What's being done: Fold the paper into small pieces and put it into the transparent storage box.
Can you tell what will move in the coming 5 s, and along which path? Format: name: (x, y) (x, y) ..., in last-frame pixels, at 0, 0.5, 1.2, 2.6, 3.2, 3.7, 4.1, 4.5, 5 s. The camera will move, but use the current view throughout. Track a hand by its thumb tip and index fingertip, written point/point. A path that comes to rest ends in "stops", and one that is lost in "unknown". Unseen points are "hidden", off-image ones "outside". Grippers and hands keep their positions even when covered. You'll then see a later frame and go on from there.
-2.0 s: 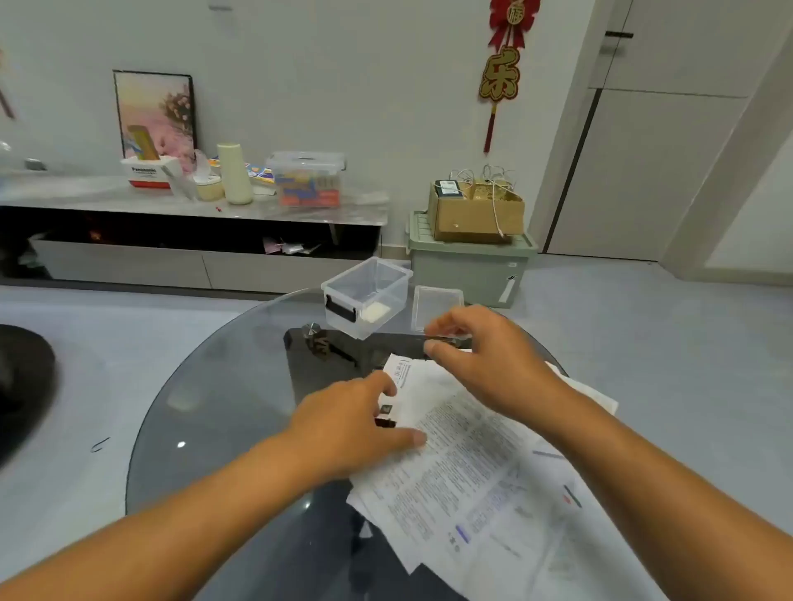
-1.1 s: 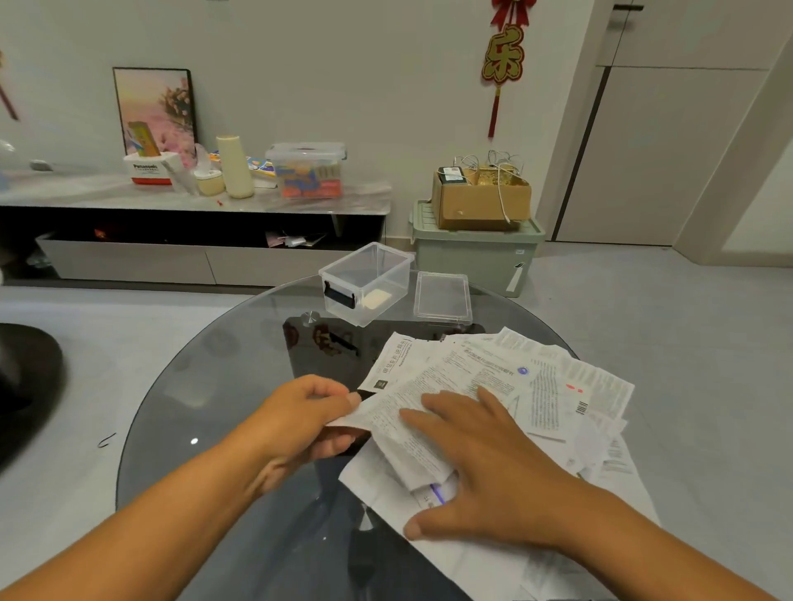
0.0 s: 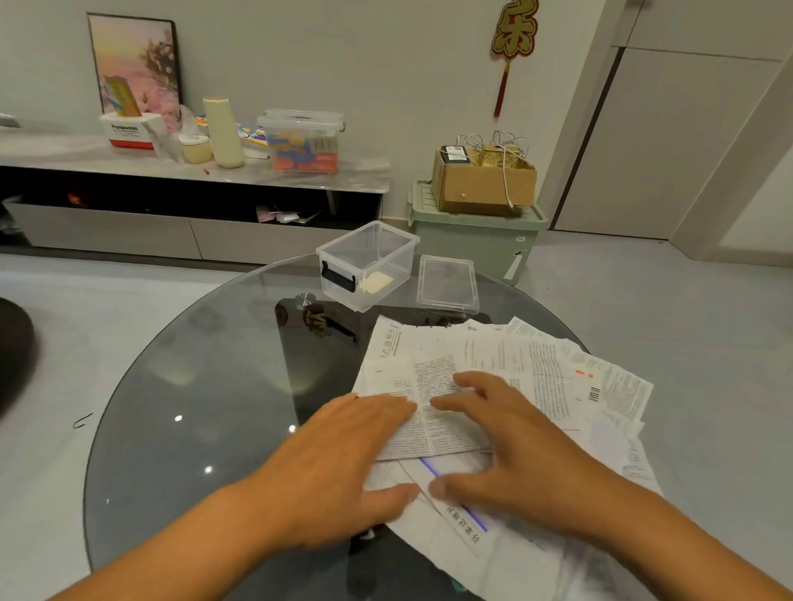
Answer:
densely printed paper leaflet: (424, 419) (417, 423) (407, 400) (258, 375) (297, 378) (243, 329) stops
small leaflet with barcode: hidden (416, 460) (416, 460) (454, 420) (391, 449) (380, 446) (379, 445) (368, 444) (377, 452)
left hand: (419, 481)/(421, 395) (384, 417)/(396, 397) (359, 463)/(390, 440) (299, 404)/(275, 384) (347, 446)/(378, 393) (309, 391)/(307, 352) (368, 466)/(369, 387) (364, 464)/(358, 386) (366, 436)/(354, 455)
right hand: (431, 479)/(428, 396) (427, 421)/(421, 396) (402, 398)/(414, 341) (415, 454)/(417, 447) (445, 463)/(432, 461) (443, 479)/(443, 479) (399, 461)/(404, 401) (390, 442)/(403, 380) (394, 423)/(399, 431)

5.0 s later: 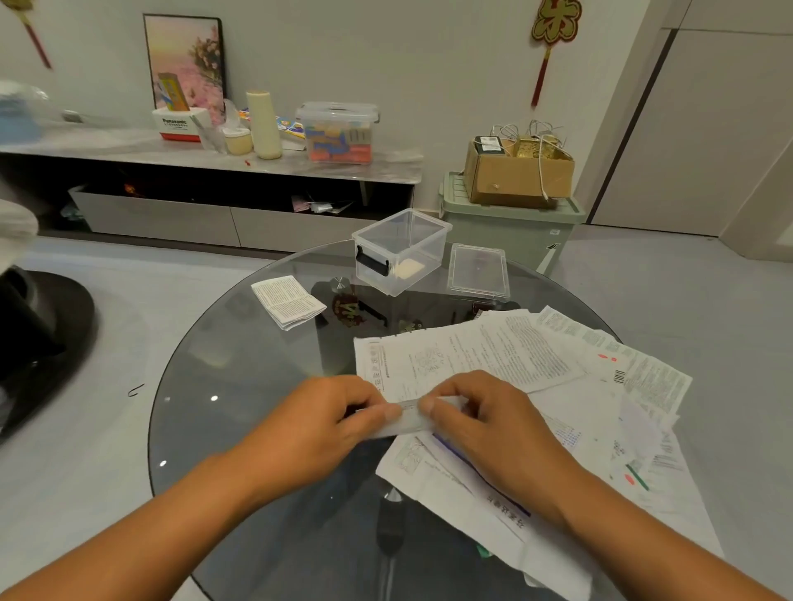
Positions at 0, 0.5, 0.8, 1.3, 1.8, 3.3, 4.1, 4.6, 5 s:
small leaflet with barcode: (409, 416) (396, 396) (397, 393) (392, 393) (269, 378) (251, 363) stops
handwritten note sheet: (465, 356) (465, 356) (465, 356) (465, 356) (455, 362) (425, 424) (427, 416) (427, 416) (390, 417)
left hand: (397, 407)/(385, 425) (406, 409)/(404, 402) (417, 411)/(402, 370) (401, 376)/(396, 377) (270, 360)/(259, 359) (401, 454)/(394, 351) (402, 430)/(404, 368) (411, 435)/(417, 419) (395, 449)/(405, 364)
right hand: (424, 396)/(429, 404) (413, 387)/(425, 332) (418, 370)/(426, 338) (416, 362)/(398, 388) (393, 425)/(408, 355) (435, 424)/(464, 336) (454, 409)/(462, 394) (439, 375)/(463, 324) (436, 437)/(407, 434)

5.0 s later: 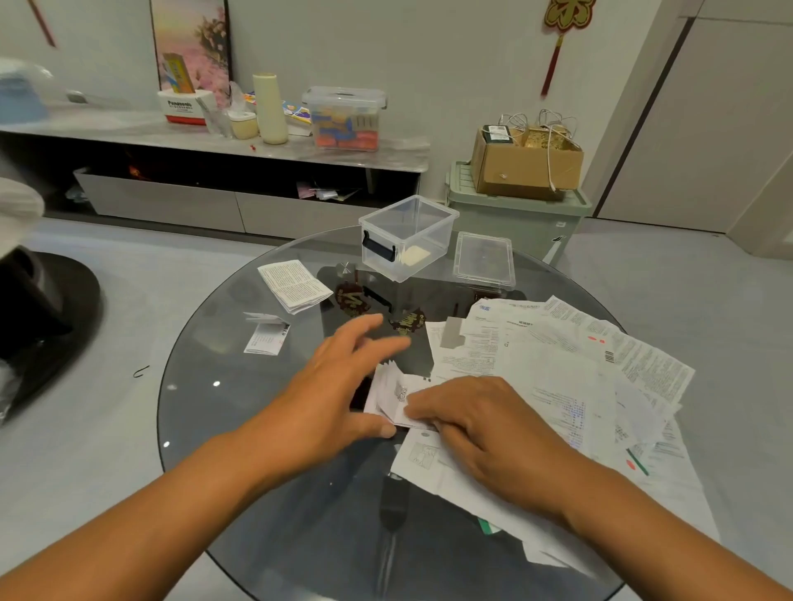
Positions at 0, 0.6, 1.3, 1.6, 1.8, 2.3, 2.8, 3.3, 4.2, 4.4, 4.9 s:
handwritten note sheet: (396, 397) (388, 405) (383, 385) (312, 336) (310, 328) (298, 336) stops
small leaflet with gray stripe: (459, 434) (459, 434) (459, 434) (459, 434) (465, 434) (420, 407) (424, 424) (413, 432) (414, 403) (405, 411) (379, 414)
left hand: (399, 429)/(411, 347) (380, 380)/(404, 369) (377, 406)/(376, 385) (301, 347)/(287, 363) (295, 361)/(299, 364) (420, 471)/(458, 405) (412, 432)/(403, 381) (429, 472)/(426, 411) (402, 417)/(401, 417) (378, 423)/(395, 404) (385, 442)/(395, 375)
right hand: (440, 418)/(412, 416) (395, 399)/(402, 410) (405, 428)/(411, 396) (438, 458)/(435, 395) (447, 466)/(441, 398) (412, 439)/(410, 453) (438, 415)/(460, 415) (425, 448)/(423, 411) (419, 424)/(417, 383) (423, 409)/(417, 357) (427, 419)/(376, 358)

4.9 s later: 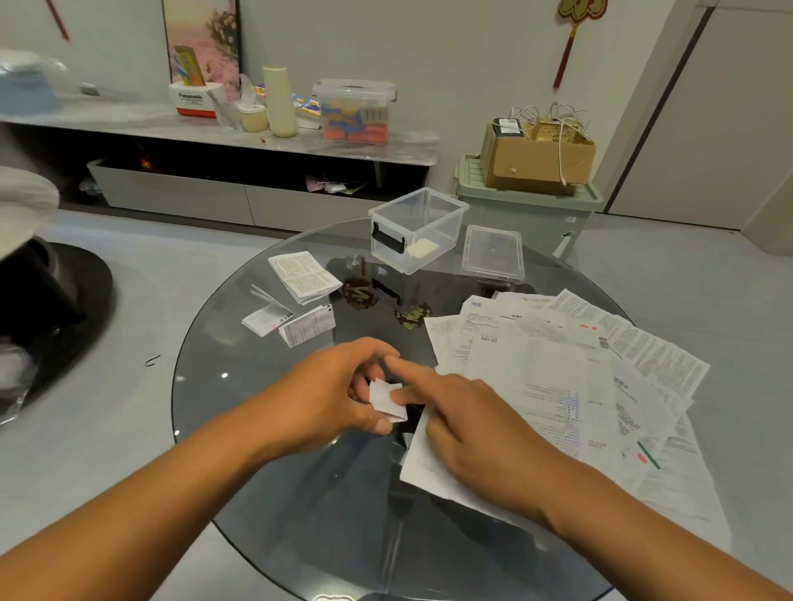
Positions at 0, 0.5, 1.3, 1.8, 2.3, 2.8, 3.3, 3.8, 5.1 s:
small leaflet with gray stripe: (388, 400) (390, 403) (394, 373) (369, 356) (344, 340) stops
white sheet with blue markings: (533, 390) (533, 390) (533, 390) (528, 418) (500, 399) (444, 425) (434, 422) (431, 424) (417, 420)
left hand: (393, 429)/(403, 364) (383, 401)/(398, 393) (401, 402)/(389, 405) (330, 362)/(356, 338) (462, 489)/(478, 381) (429, 450)/(426, 425) (427, 482)/(420, 427) (414, 415)/(401, 423) (415, 385)/(421, 386)
right hand: (435, 408)/(385, 347) (448, 437)/(383, 405) (426, 406)/(411, 363) (489, 477)/(484, 407) (509, 415)/(485, 406) (488, 437)/(479, 419) (450, 434)/(457, 372) (454, 408)/(487, 418) (427, 377)/(423, 396)

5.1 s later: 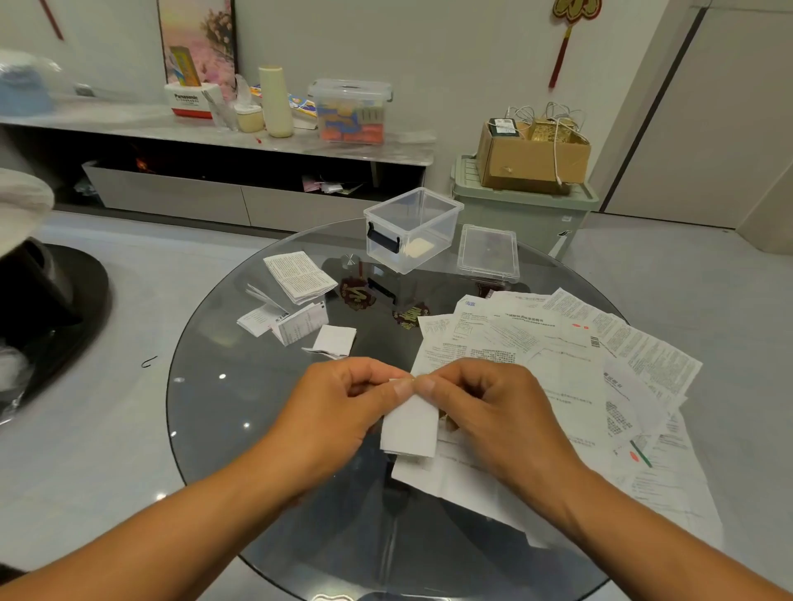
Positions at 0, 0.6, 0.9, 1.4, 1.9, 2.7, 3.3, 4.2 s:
white sheet with blue markings: (410, 419) (313, 387) (304, 379) (289, 364) stops
white printed leaflet: hidden (444, 389) (448, 390) (421, 415) (444, 407) (437, 396) (427, 403) (412, 426)
left hand: (409, 384)/(415, 385) (317, 361)/(317, 354) (324, 381)/(338, 377) (426, 536)/(445, 401) (413, 385)/(412, 367) (434, 430)/(447, 426) (401, 405)/(421, 398) (421, 443)/(426, 404)
right hand: (420, 375)/(417, 394) (427, 436)/(443, 357) (459, 423)/(454, 394) (445, 443)/(421, 435) (478, 384)/(485, 412) (461, 390)/(465, 333) (449, 427)/(427, 370) (427, 427)/(434, 394)

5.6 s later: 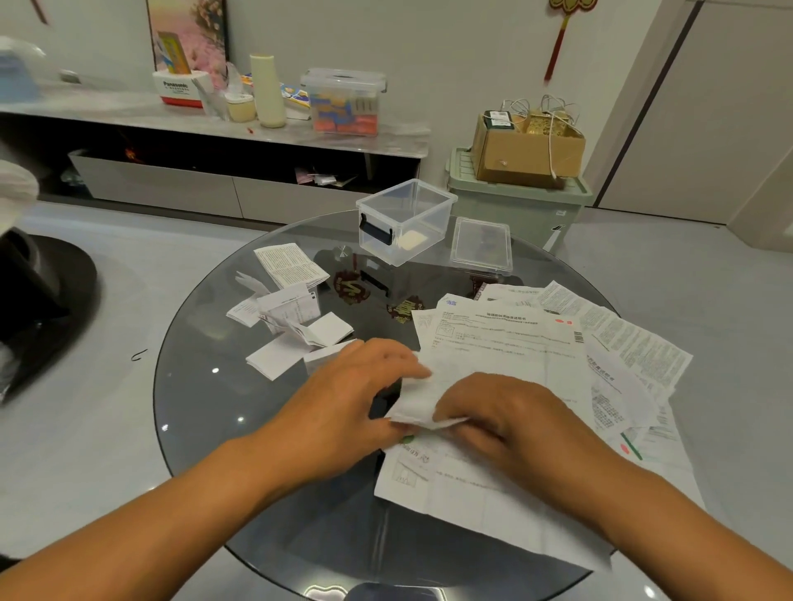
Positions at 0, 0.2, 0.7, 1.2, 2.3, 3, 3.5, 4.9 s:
small white paper slip: (428, 399) (439, 416) (435, 394) (435, 396) (445, 388) (429, 380) (325, 384) (321, 379)
paper slip with green leaf logo: (415, 440) (415, 440) (415, 440) (415, 440) (415, 440) (415, 440) (439, 454) (458, 423)
left hand: (418, 430)/(431, 376) (422, 438)/(413, 427) (427, 418)/(433, 368) (425, 389)/(416, 394) (446, 414)/(437, 393) (416, 370)/(414, 381) (317, 367)/(307, 366) (452, 443)/(443, 339)
right hand: (443, 422)/(431, 414) (441, 445)/(439, 418) (439, 407)/(451, 339) (442, 389)/(459, 411) (444, 380)/(462, 392) (437, 355)/(447, 396) (464, 446)/(440, 404) (443, 436)/(468, 413)

